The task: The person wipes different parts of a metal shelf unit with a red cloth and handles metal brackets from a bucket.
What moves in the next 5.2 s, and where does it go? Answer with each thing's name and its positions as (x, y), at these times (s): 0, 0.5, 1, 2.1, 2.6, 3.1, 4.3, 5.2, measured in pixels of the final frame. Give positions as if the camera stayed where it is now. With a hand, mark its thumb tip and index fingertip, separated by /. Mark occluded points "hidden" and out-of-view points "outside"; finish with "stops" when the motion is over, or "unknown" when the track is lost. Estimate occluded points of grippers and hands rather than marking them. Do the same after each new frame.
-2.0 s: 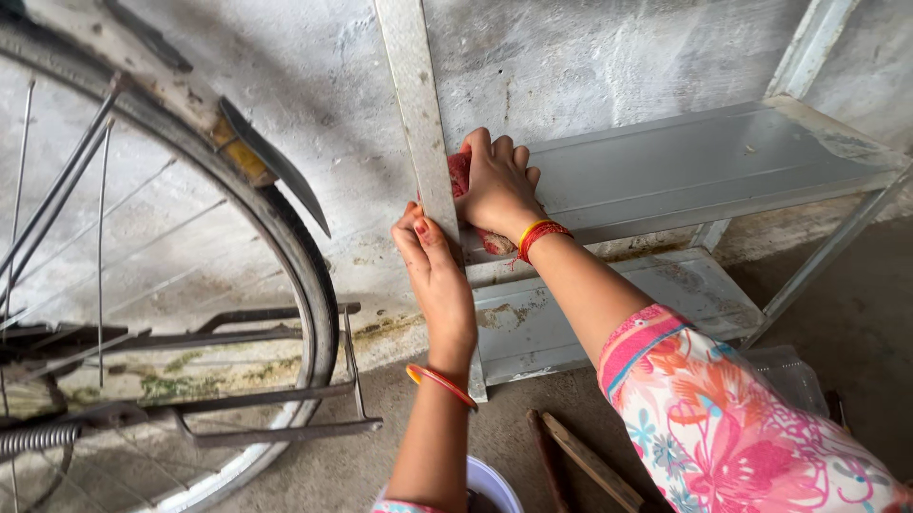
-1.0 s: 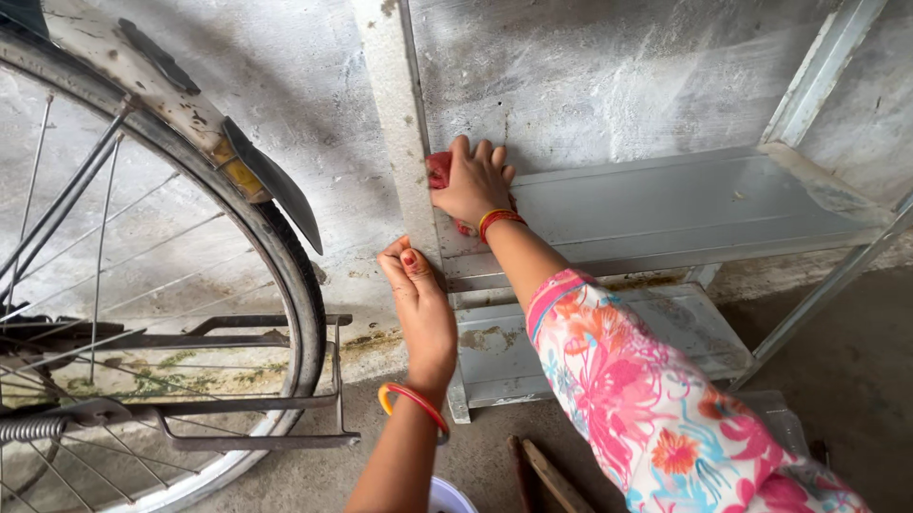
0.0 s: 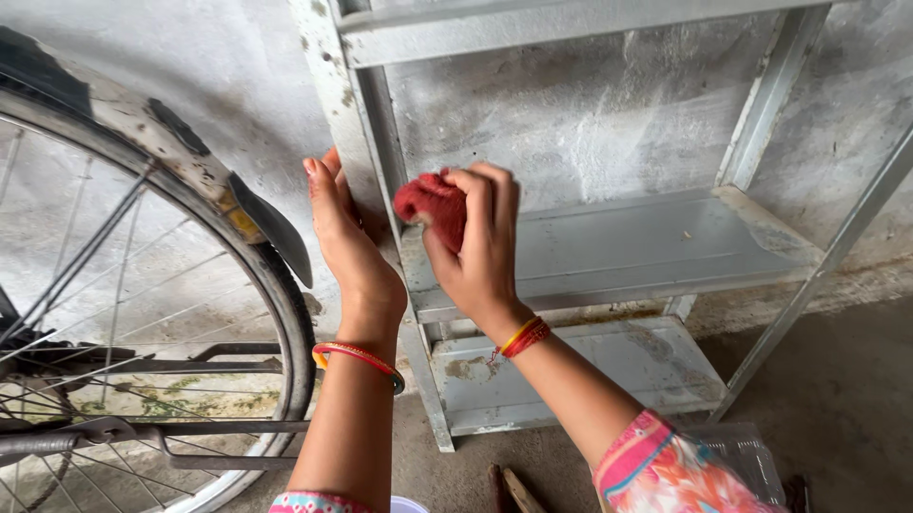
red cloth: (434, 208) (305, 127) outside outside outside outside outside outside
left hand: (307, 171)/(347, 143) (217, 159)/(291, 97) (239, 132)/(306, 98) outside outside/(303, 6) outside outside (269, 3)/outside
right hand: (431, 219)/(448, 178) (302, 134)/(282, 80) outside outside outside outside outside outside

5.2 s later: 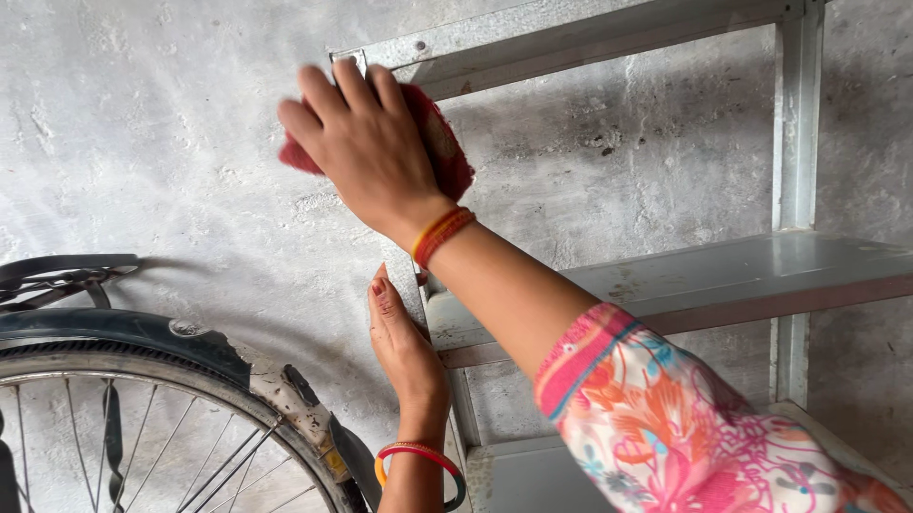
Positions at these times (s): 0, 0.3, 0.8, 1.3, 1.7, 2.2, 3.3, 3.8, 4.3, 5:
red cloth: (378, 138) (369, 79) (370, 74) (366, 76) (380, 69) (467, 16) (533, 18) outside (596, 7) outside
left hand: (375, 286)/(387, 261) (375, 285)/(391, 258) (387, 264)/(396, 252) (390, 182)/(334, 131) (396, 183)/(339, 137) (394, 188)/(342, 147) (389, 196)/(338, 163) (410, 188)/(337, 146) (572, 100)/(556, 7) (537, 109)/(531, 14)
right hand: (313, 119)/(299, 104) (344, 56)/(318, 6) (353, 72)/(346, 11) (352, 71)/(346, 28) (368, 74)/(368, 23) (471, 28)/outside (541, 35)/outside (603, 11)/outside (603, 26)/outside outside

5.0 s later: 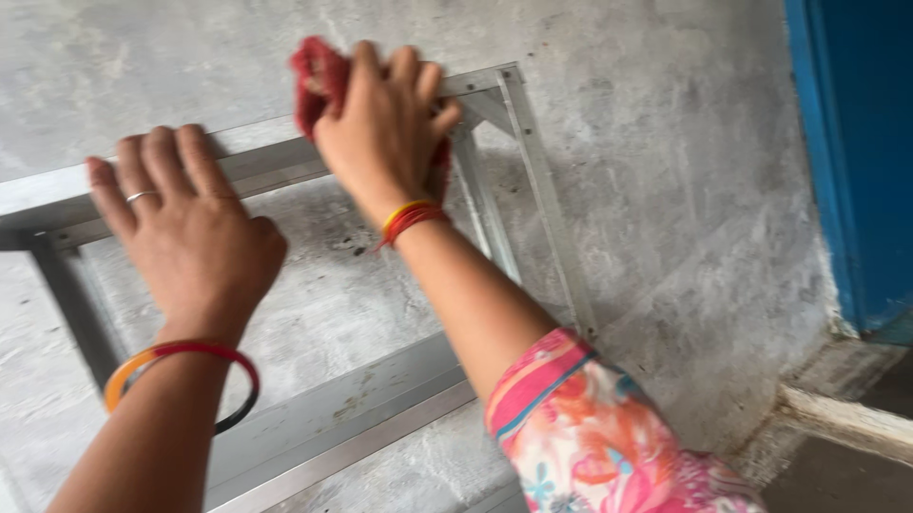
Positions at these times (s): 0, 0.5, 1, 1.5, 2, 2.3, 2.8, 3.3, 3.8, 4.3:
red cloth: (334, 97) (408, 80) (396, 83) (475, 71) (478, 83) (468, 79) (451, 82) (441, 81) (485, 125) (498, 181)
left hand: (222, 225)/(177, 127) (237, 232)/(204, 152) (234, 232)/(199, 154) (233, 233)/(191, 138) (255, 223)/(202, 136) (315, 196)/(275, 101) (321, 204)/(292, 122) (321, 198)/(296, 121) (321, 207)/(288, 117) (347, 222)/(315, 116)
right hand: (339, 99)/(352, 62) (409, 84)/(432, 48) (403, 92)/(423, 50) (484, 87)/(507, 48) (477, 91)/(505, 58) (472, 84)/(495, 54) (450, 87)/(476, 59) (446, 86)/(470, 55) (485, 132)/(514, 111) (500, 188)/(524, 165)

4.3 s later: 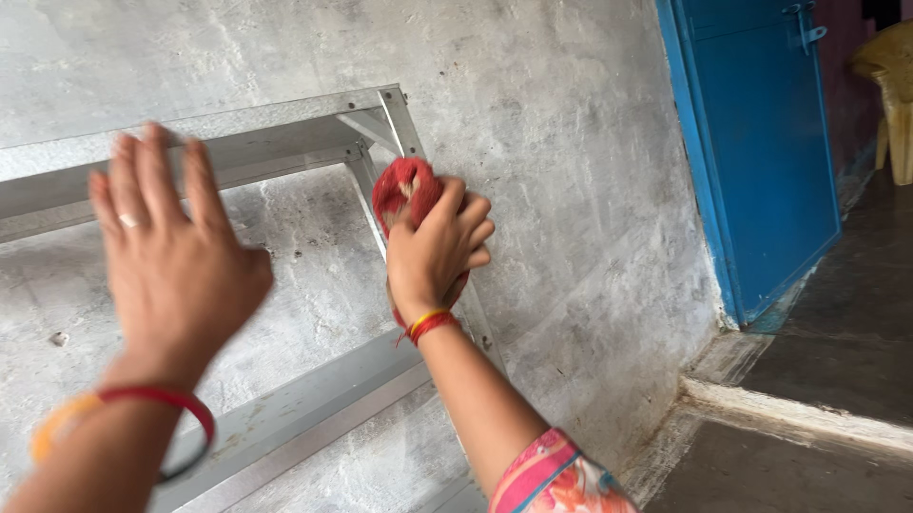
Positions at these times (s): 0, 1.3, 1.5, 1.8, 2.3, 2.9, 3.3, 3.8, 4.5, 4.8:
red cloth: (408, 202) (250, 371) (220, 385) (158, 417) (194, 400) (181, 402) outside outside (43, 479) (86, 450)
left hand: (237, 255)/(186, 138) (200, 391)/(171, 363) (151, 428)/(104, 410) (84, 468)/(47, 425) (80, 488)/(28, 439) (91, 505)/(8, 454) outside outside outside outside
right hand: (411, 210)/(433, 186) (270, 383)/(268, 354) (247, 400)/(251, 362) (183, 465)/(197, 390) (177, 437)/(216, 339) (157, 440)/(208, 354) (60, 456)/(82, 432) (91, 459)/(26, 445) (28, 502)/(77, 477) (68, 453)/(128, 442)

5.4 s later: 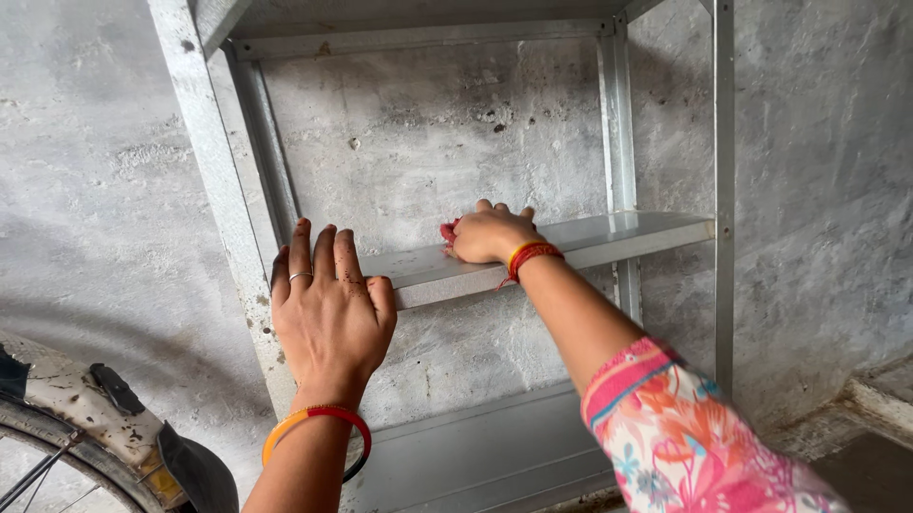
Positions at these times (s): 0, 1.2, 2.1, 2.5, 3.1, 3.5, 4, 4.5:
red cloth: (452, 232) (390, 247) (484, 235) (492, 236) (471, 283) (396, 335) (259, 399) outside
left hand: (368, 275)/(340, 231) (382, 274)/(362, 250) (381, 273)/(361, 252) (382, 267)/(365, 248) (347, 325)/(339, 275) (292, 362)/(252, 308) (249, 433)/(200, 367) outside/(242, 477)
right hand: (449, 248)/(461, 244) (394, 264)/(374, 259) (493, 249)/(483, 257) (505, 241)/(494, 240) (466, 317)/(489, 285) (382, 343)/(423, 308) (268, 435)/(270, 398) outside

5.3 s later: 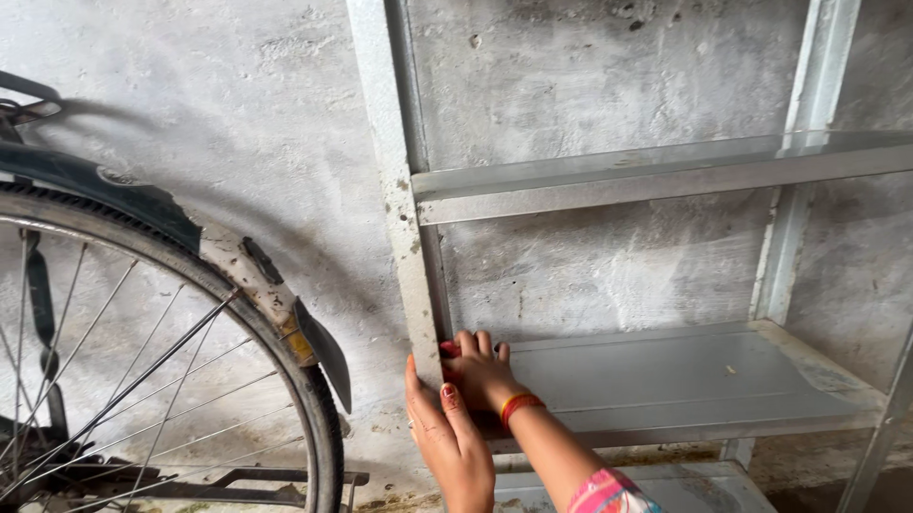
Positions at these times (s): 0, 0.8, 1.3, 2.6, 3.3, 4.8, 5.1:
red cloth: (451, 352) (444, 334) (454, 398) (437, 318) (474, 352) (531, 338) (580, 341)
left hand: (445, 386)/(410, 358) (425, 374)/(432, 363) (400, 357)/(410, 345) (400, 326)/(432, 321) (376, 343)/(397, 336) (550, 375)/(538, 346) (586, 377)/(579, 346)
right hand: (443, 390)/(436, 368) (440, 357)/(435, 335) (449, 365)/(447, 358) (435, 353)/(439, 309) (492, 361)/(504, 365) (554, 348)/(557, 339) (600, 350)/(607, 342)

